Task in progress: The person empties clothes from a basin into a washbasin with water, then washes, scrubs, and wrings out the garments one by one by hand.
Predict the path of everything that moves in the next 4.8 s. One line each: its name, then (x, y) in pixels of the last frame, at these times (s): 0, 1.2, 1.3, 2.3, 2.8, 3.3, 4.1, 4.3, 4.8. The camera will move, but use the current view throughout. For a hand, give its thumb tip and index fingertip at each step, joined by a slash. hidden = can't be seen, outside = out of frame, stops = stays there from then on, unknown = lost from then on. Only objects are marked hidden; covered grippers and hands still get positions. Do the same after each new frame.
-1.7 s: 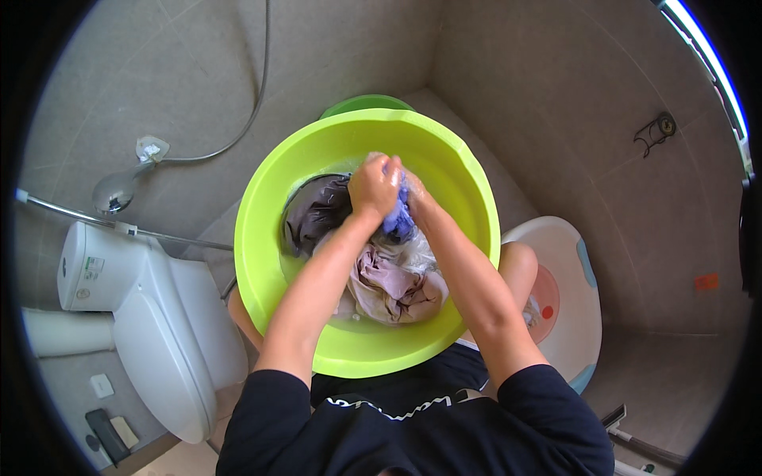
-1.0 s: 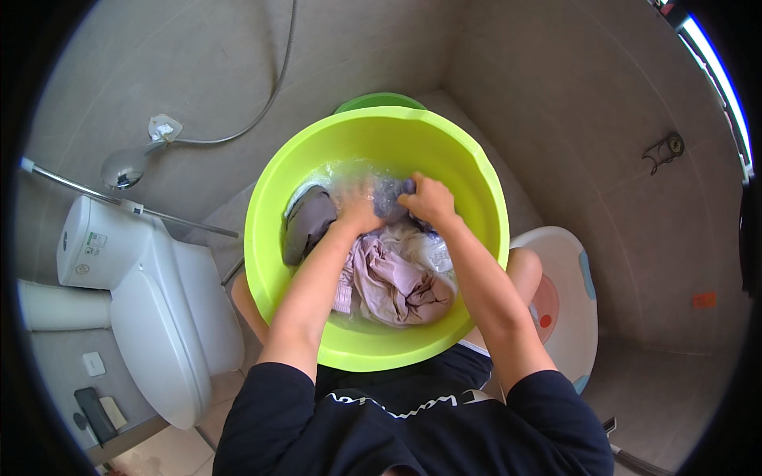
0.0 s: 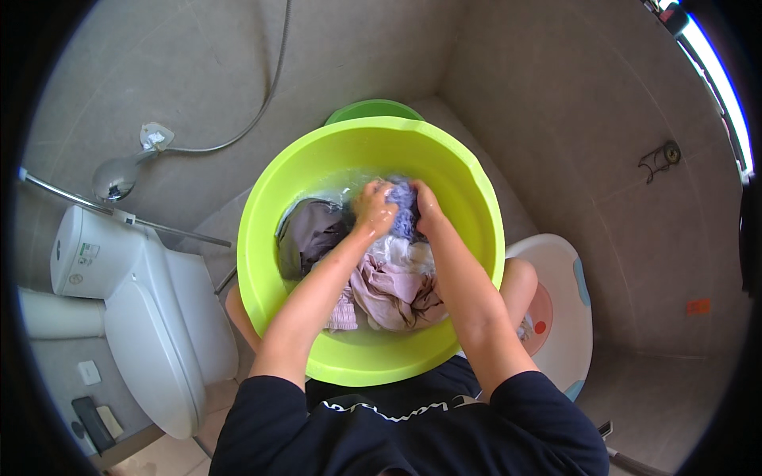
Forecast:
blue-purple patterned garment: (402, 207) (399, 207) (396, 203) (398, 204) (391, 209) (386, 208) (396, 193) (379, 208) (377, 195)
left hand: (392, 203)/(393, 183) (391, 202)/(386, 167) (388, 196)/(391, 167) (389, 198)/(379, 183) (400, 173)/(387, 172) (379, 219)/(375, 186) (393, 226)/(369, 192) (393, 257)/(379, 222) (388, 240)/(382, 210)
right hand: (407, 176)/(398, 183) (392, 184)/(388, 165) (386, 178)/(381, 156) (414, 186)/(404, 188) (392, 178)/(381, 188) (393, 209)/(394, 188) (404, 173)/(413, 166) (362, 215)/(364, 195) (378, 204)/(377, 184)

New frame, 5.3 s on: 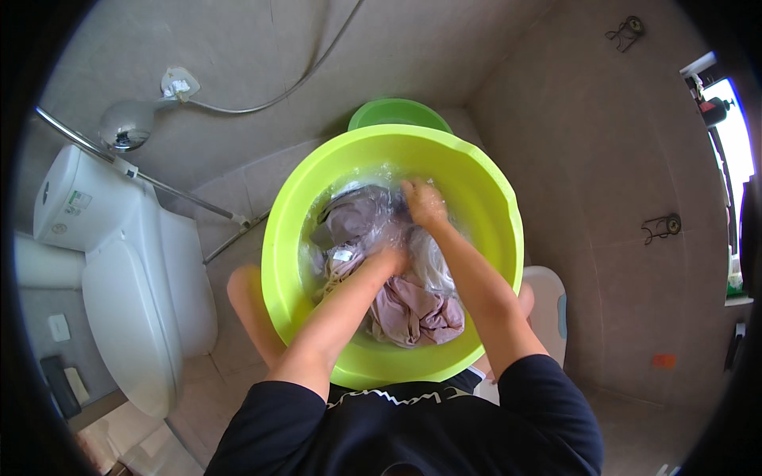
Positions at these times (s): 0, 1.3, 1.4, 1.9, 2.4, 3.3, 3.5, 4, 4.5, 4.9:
blue-purple patterned garment: (402, 205) (425, 201) (413, 201) (444, 218) (419, 208) (457, 179) (439, 184) (412, 209) (461, 176) (417, 211)
left hand: (409, 251)/(407, 233) (403, 234)/(410, 198) (392, 234)/(401, 205) (454, 225)/(448, 205) (420, 179)/(416, 165) (430, 213)/(425, 191) (426, 159)/(431, 154) (393, 236)/(395, 209) (470, 162)/(473, 139) (407, 248)/(411, 213)
right hand: (404, 184)/(412, 182) (415, 225)/(420, 195) (413, 229)/(412, 200) (450, 176)/(424, 182) (439, 191)/(439, 182) (525, 163)/(509, 145) (502, 177)/(492, 159) (412, 227)/(416, 215) (479, 168)/(481, 146) (412, 241)/(410, 213)

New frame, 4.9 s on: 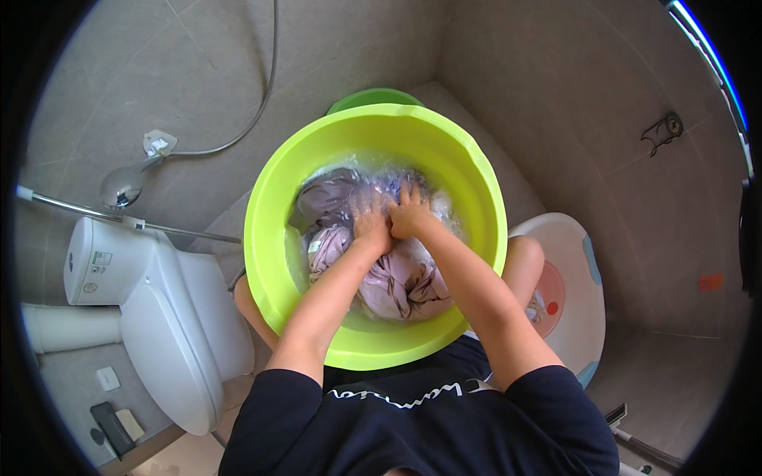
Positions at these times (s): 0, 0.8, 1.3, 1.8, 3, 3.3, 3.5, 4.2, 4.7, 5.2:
blue-purple patterned garment: (391, 190) (344, 159) (372, 207) (386, 206) (387, 197) (376, 221) (375, 241) (380, 274) (379, 282) (418, 187)
left hand: (392, 228)/(386, 194) (282, 131)/(317, 120) (324, 169)/(364, 158) (388, 173)/(383, 171) (361, 166)/(376, 165) (380, 184)/(399, 186) (385, 217)/(396, 213) (404, 249)/(384, 257) (403, 257)/(385, 265) (363, 157)/(376, 148)
right hand: (392, 220)/(386, 195) (406, 123)/(393, 123) (401, 177)/(379, 181) (379, 228)/(405, 186) (405, 173)/(408, 166) (381, 199)/(386, 193) (371, 235)/(372, 229) (350, 329)/(350, 319) (350, 337)/(346, 324) (452, 172)/(455, 133)

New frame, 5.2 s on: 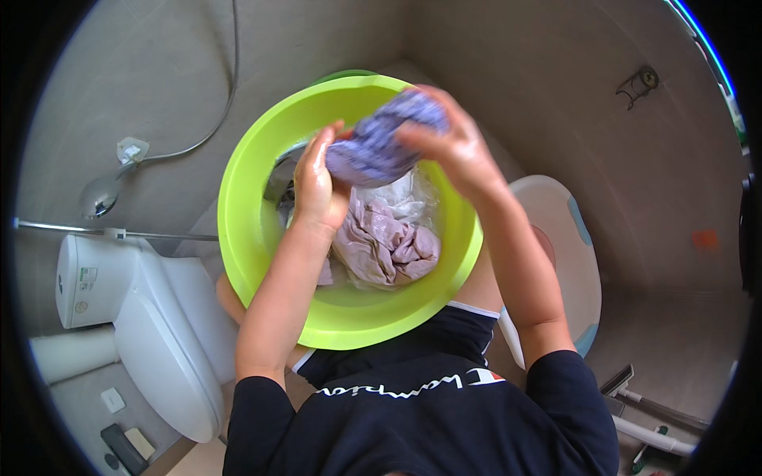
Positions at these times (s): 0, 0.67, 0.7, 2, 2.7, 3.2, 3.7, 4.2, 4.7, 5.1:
blue-purple patterned garment: (383, 142) (572, 253) (562, 258) (534, 258) stops
white garment: (402, 196) (402, 196) (402, 196) (341, 123) (342, 161) (344, 178) (361, 172) (379, 170) (364, 156) (385, 155)
left hand: (325, 122)/(338, 113) (374, 171)/(376, 169) (372, 172)/(372, 167) (316, 136)/(321, 127) (334, 164)/(321, 157) (333, 142)/(329, 156) (352, 179)/(346, 159) (391, 141)/(380, 143) (359, 180)/(353, 160) (391, 159)/(378, 146)
right hand: (416, 121)/(416, 86) (595, 229)/(608, 231) (593, 221)/(605, 221) (372, 86)/(369, 81) (359, 148)/(356, 142) (354, 149)/(356, 165) (376, 175)/(369, 158) (364, 144)/(359, 155) (380, 179)/(367, 152) (384, 128)/(367, 140)

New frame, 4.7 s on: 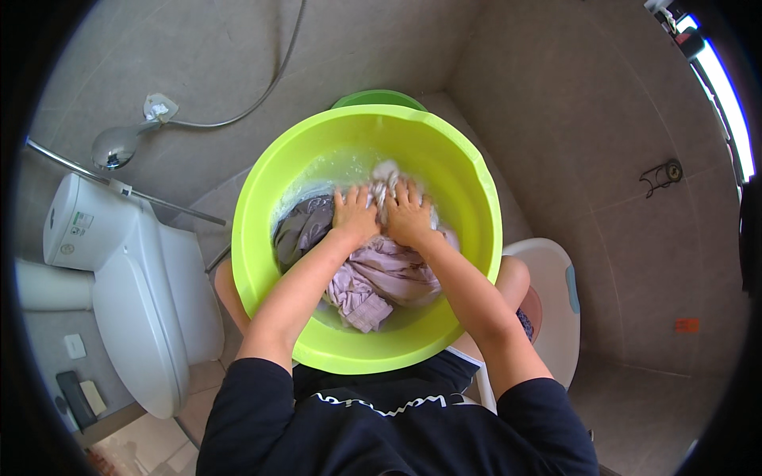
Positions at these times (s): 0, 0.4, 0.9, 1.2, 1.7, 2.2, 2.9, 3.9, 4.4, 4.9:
white garment: (386, 190) (407, 196) (370, 206) (375, 188) (404, 191) (361, 187) (402, 163) (374, 179) (354, 148) (372, 186)
left hand: (374, 211)/(373, 190) (412, 202)/(402, 184) (371, 162)/(363, 154) (379, 229)/(377, 200) (407, 195)/(402, 183) (350, 165)/(345, 151) (391, 194)/(383, 162) (363, 150)/(370, 136) (299, 112)/(339, 109) (339, 136)/(379, 141)
right hand: (394, 216)/(388, 186) (411, 167)/(392, 174) (381, 174)/(379, 179) (391, 219)/(383, 195) (400, 169)/(380, 177) (388, 174)/(389, 170) (424, 140)/(403, 135) (411, 168)/(412, 167) (404, 139)/(392, 132) (404, 160)/(373, 157)

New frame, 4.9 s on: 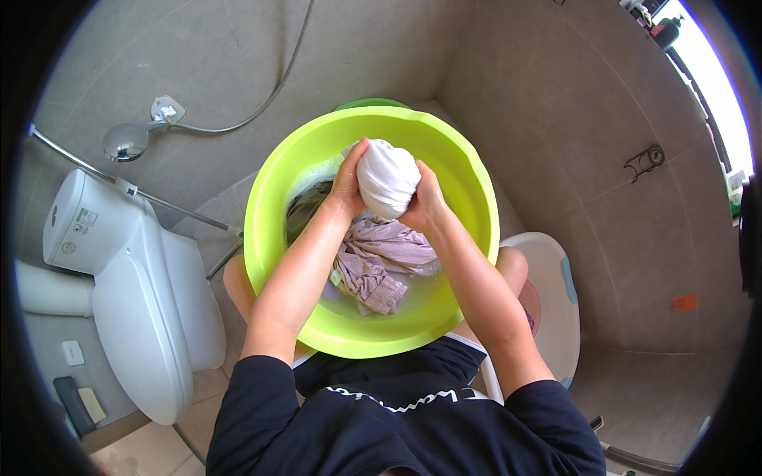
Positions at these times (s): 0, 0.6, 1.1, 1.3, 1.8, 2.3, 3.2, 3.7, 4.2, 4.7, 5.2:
white garment: (387, 177) (399, 163) (383, 173) (387, 181) (389, 190) (388, 192) (552, 285) hidden hidden hidden hidden
dusty pink garment: (383, 256) (383, 256) (383, 256) (383, 256) (383, 256) (383, 256) (398, 246) (378, 244) (407, 210) (382, 232) (406, 218)
dark grey garment: (307, 208) (307, 208) (307, 208) (307, 208) (307, 208) (307, 208) (307, 208) (307, 208) (307, 208) (307, 208) (334, 214)
left hand: (358, 132)/(391, 137) (409, 152)/(399, 143) (373, 140)/(382, 140) (382, 148)/(399, 151) (392, 157)/(414, 161) (390, 155)/(409, 160) (399, 246)/(399, 205) (387, 204)/(387, 198) (388, 210)/(382, 182) (360, 271)/(372, 212) (346, 233)/(333, 193)
right hand: (414, 154)/(386, 152) (419, 129)/(400, 133) (397, 148)/(402, 152) (393, 156)/(402, 156) (392, 168)/(399, 168) (390, 169)/(398, 171) (570, 268)/(579, 266) (409, 219)/(411, 184) (437, 156)/(430, 134) (405, 237)/(402, 213) (432, 177)/(423, 155)

